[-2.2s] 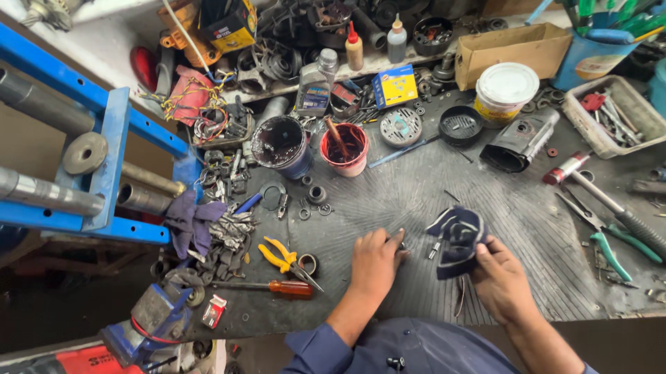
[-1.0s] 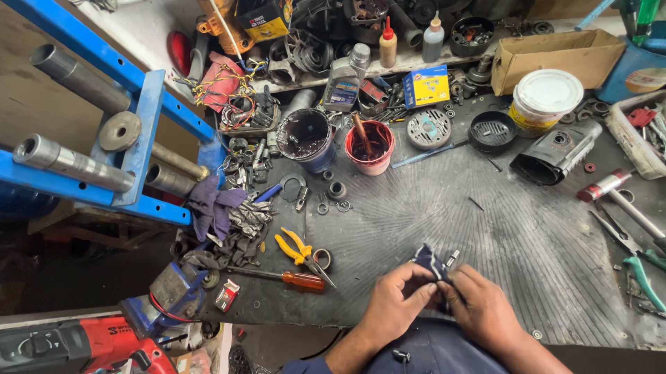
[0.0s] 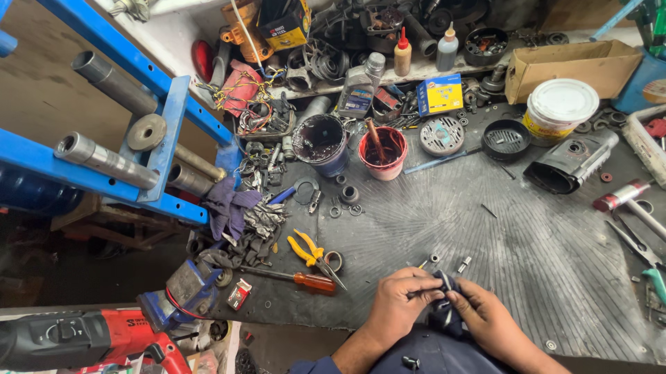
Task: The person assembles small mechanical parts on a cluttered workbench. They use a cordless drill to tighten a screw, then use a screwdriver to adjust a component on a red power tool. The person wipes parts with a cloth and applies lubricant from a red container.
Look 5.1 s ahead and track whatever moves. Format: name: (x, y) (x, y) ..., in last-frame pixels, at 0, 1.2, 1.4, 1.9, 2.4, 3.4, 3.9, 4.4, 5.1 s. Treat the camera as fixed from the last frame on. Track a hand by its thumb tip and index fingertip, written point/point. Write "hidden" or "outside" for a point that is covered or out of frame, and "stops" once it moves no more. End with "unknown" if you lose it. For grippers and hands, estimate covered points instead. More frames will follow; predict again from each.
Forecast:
navy cloth with white stripes: (445, 303) (495, 210) stops
short steel pin: (464, 264) (464, 264) (464, 264) (466, 264) (464, 260) (468, 264) (463, 263) (459, 271) (452, 277)
small steel bushing: (434, 258) (434, 258) (434, 258) (434, 258) (434, 258) (434, 258) (436, 257) (434, 267) (440, 277)
left hand: (442, 295)/(441, 282) (409, 269)/(404, 259) (411, 262)/(409, 251) (389, 214)/(386, 198) (413, 168)/(381, 138) (408, 171)/(401, 141) (438, 269)/(433, 252) (431, 273)/(433, 259) (444, 286)/(446, 270)
right hand: (451, 296)/(442, 291) (494, 259)/(497, 242) (475, 273)/(469, 257) (475, 271)/(476, 259) (473, 269)/(475, 258) (477, 273)/(478, 264) (473, 274)/(474, 264) (472, 282)/(473, 270) (461, 288)/(459, 274)

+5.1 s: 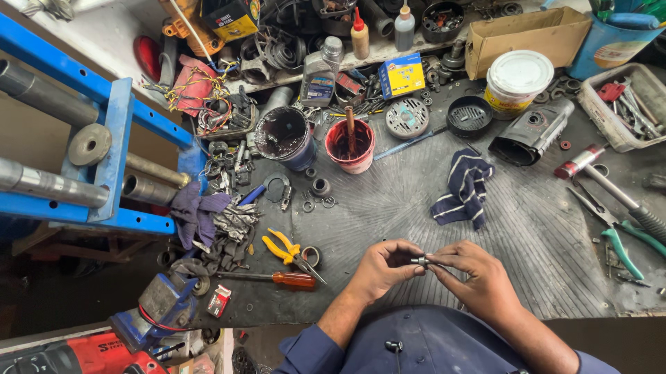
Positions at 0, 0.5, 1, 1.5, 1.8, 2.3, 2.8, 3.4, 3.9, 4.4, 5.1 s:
short steel pin: (426, 261) (426, 255) (425, 251) (438, 249) (437, 253) (434, 249) (415, 264) (403, 269) (382, 290) (367, 332) (417, 301)
small steel bushing: (416, 261) (389, 237) (381, 231) stops
wooden grease stick: (351, 130) (351, 130) (353, 123) (355, 117) (356, 114) (356, 128) stops
left hand: (419, 270)/(421, 254) (389, 244)/(384, 233) (380, 153)/(344, 108) (399, 149)/(363, 130) (394, 145)/(359, 131) (425, 305)/(421, 246) (393, 280)/(399, 252) (389, 325)/(386, 270) (343, 345)/(361, 292) outside/(353, 324) (360, 320)/(412, 299)
right hand: (434, 271)/(432, 257) (438, 264)/(436, 251) (436, 260)/(434, 248) (449, 258)/(446, 245) (449, 261)/(447, 249) (446, 261)/(445, 247) (429, 273)/(429, 260) (413, 279)/(411, 270) (395, 302)/(397, 289) (390, 334)/(379, 327) (441, 303)/(432, 295)

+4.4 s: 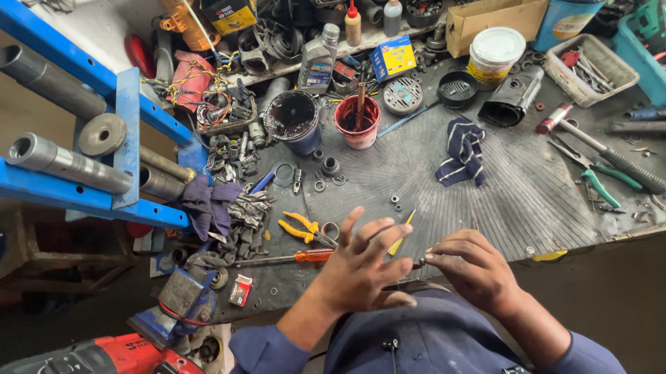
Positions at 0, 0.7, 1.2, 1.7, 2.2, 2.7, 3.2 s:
short steel pin: (420, 262) (452, 236) (445, 221) (445, 207) (440, 211) (444, 215) (448, 214)
small steel bushing: (394, 198) (394, 198) (394, 198) (406, 201) (425, 217) (431, 220) (434, 221)
left hand: (418, 305)/(402, 262) (415, 249)/(446, 237) (401, 207)/(386, 171) (413, 201)/(387, 167) (428, 220)/(397, 188) (436, 222)/(403, 187) (440, 222)/(408, 190)
right hand: (436, 266)/(430, 256) (472, 237)/(466, 228) (455, 225)/(449, 219) (459, 215)/(456, 204) (454, 217)/(453, 206) stops

